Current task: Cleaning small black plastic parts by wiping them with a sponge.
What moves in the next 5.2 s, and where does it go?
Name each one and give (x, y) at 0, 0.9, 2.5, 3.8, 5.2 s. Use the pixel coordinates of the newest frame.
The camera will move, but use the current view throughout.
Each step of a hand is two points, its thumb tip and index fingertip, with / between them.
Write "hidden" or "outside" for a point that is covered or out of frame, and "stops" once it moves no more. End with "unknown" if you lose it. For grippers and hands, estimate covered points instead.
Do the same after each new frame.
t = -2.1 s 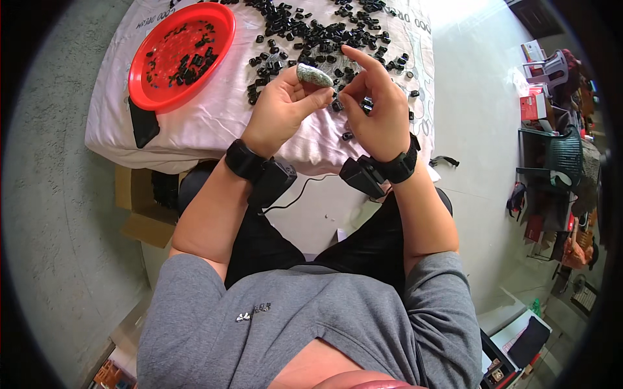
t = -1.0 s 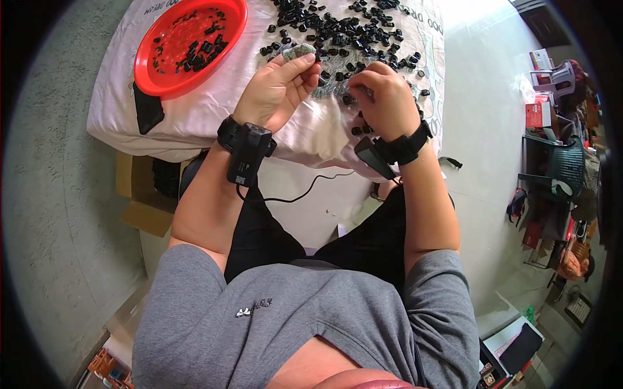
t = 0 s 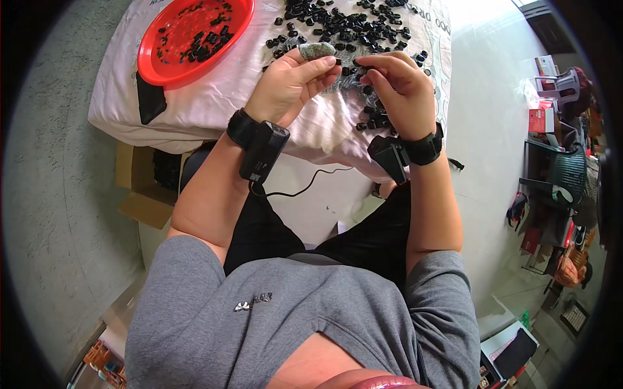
left hand: (326, 60)/(331, 55) (331, 67)/(336, 57) (191, 33)/(219, 16) (310, 52)/(315, 52) (345, 74)/(358, 74)
right hand: (369, 78)/(364, 60) (355, 74)/(353, 64) (392, 59)/(391, 48) (362, 80)/(357, 70) (372, 74)/(367, 66)

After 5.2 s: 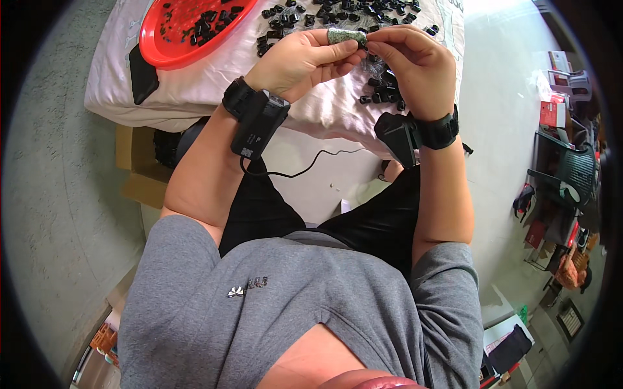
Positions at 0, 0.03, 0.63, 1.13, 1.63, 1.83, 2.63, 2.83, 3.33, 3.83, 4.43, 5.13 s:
small black plastic part: (362, 45) (362, 45) (357, 42) (365, 39) (338, 25) (348, 37) (360, 46) stops
left hand: (346, 43)/(362, 44) (347, 44)/(362, 44) (344, 41)/(357, 40) (346, 38)/(359, 35) (324, 23)/(335, 24) (335, 35)/(346, 33) (342, 43)/(351, 38) (345, 45)/(353, 40) (345, 45)/(353, 40) (345, 40)/(361, 45) (346, 56)/(360, 49) (347, 56)/(359, 48)
right hand: (377, 45)/(372, 36) (377, 45)/(372, 37) (367, 50)/(365, 35) (374, 41)/(369, 32) (380, 56)/(377, 44) (385, 54)/(377, 39) (378, 51)/(367, 38) (371, 52)/(361, 38) (369, 50)/(361, 38) (371, 46)/(362, 33) (340, 64)/(348, 28) (342, 61)/(349, 30)

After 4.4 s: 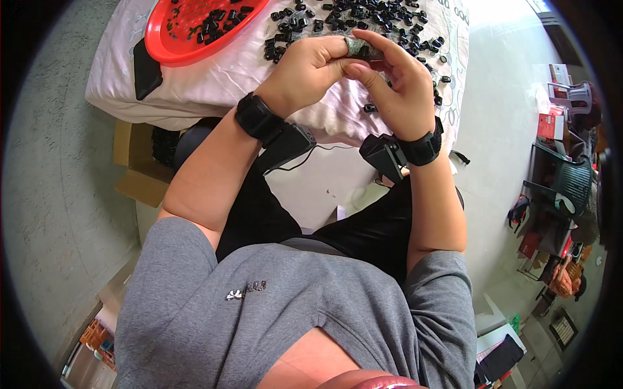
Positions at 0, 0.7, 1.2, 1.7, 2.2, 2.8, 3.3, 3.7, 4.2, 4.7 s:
left hand: (353, 64)/(367, 58) (354, 64)/(366, 56) (362, 42)/(377, 59) (360, 41)/(380, 61) (365, 71)/(363, 73) (360, 65)/(369, 61) outside outside outside outside
right hand: (347, 71)/(357, 36) (349, 69)/(359, 38) (364, 63)/(357, 38) (371, 58)/(360, 37) (357, 68)/(362, 40) (355, 66)/(359, 40) (360, 62)/(363, 44) (359, 68)/(366, 75) (483, 362)/(455, 282) (491, 347)/(472, 289)

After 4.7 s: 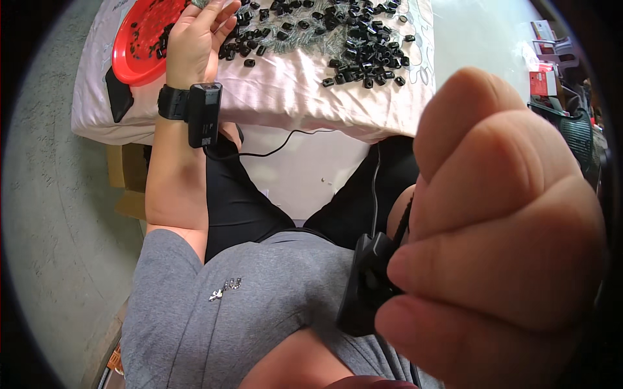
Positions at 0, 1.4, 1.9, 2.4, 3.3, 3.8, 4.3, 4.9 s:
small black plastic part: hidden hidden hidden hidden hidden (316, 14) (287, 13) (287, 14)
right hand: (480, 350)/(438, 265) outside/(456, 6) outside/(423, 1) outside/(477, 6) outside (319, 20)/(320, 13) (341, 36)/(338, 34) (340, 46)/(336, 41)

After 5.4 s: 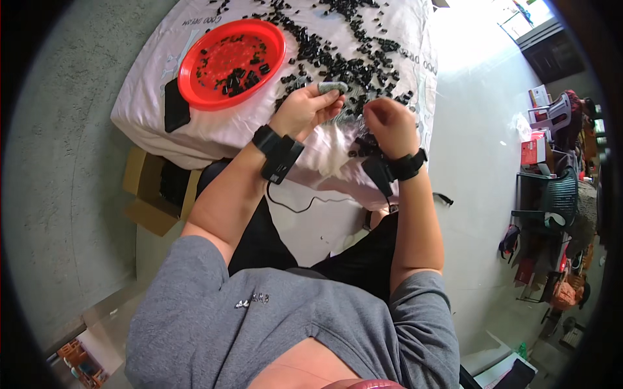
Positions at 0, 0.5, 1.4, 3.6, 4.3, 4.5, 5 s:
small black plastic part: (342, 92) (355, 105) (351, 107) (347, 103) (348, 107) (348, 109) hidden
left hand: (334, 92)/(341, 92) (345, 103)/(350, 104) (344, 105)/(350, 105) (335, 103)/(340, 101) (340, 110)/(352, 114) (344, 115)/(352, 119) (343, 112)/(351, 114)
right hand: (368, 111)/(368, 108) (367, 110)/(363, 105) (358, 113)/(356, 96) (353, 107)/(350, 99) (341, 110)/(340, 97) stops

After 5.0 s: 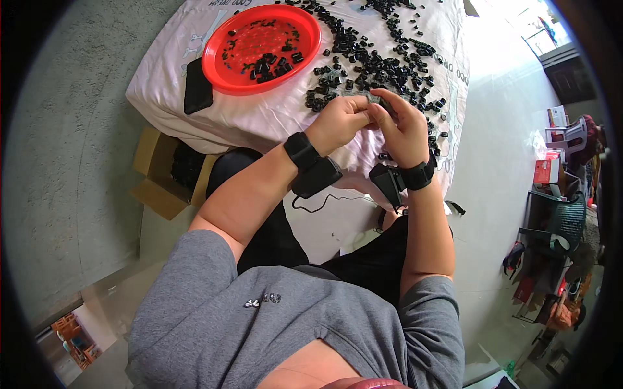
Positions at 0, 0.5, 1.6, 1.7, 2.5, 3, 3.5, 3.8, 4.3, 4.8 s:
left hand: (376, 110)/(384, 113) (372, 96)/(386, 109) (374, 113)/(382, 115) (374, 113)/(382, 115) (372, 110)/(380, 112) (372, 110)/(380, 113) (263, 45)/(292, 43) (276, 47)/(303, 45) (285, 47)/(309, 49) (288, 47)/(310, 53)
right hand: (371, 110)/(374, 93) (385, 113)/(377, 94) (364, 114)/(372, 93) (364, 114)/(372, 93) (366, 111)/(371, 94) (366, 110)/(371, 92) (406, 108)/(406, 97) (391, 117)/(386, 110) (383, 105)/(377, 97) (368, 97)/(357, 83)

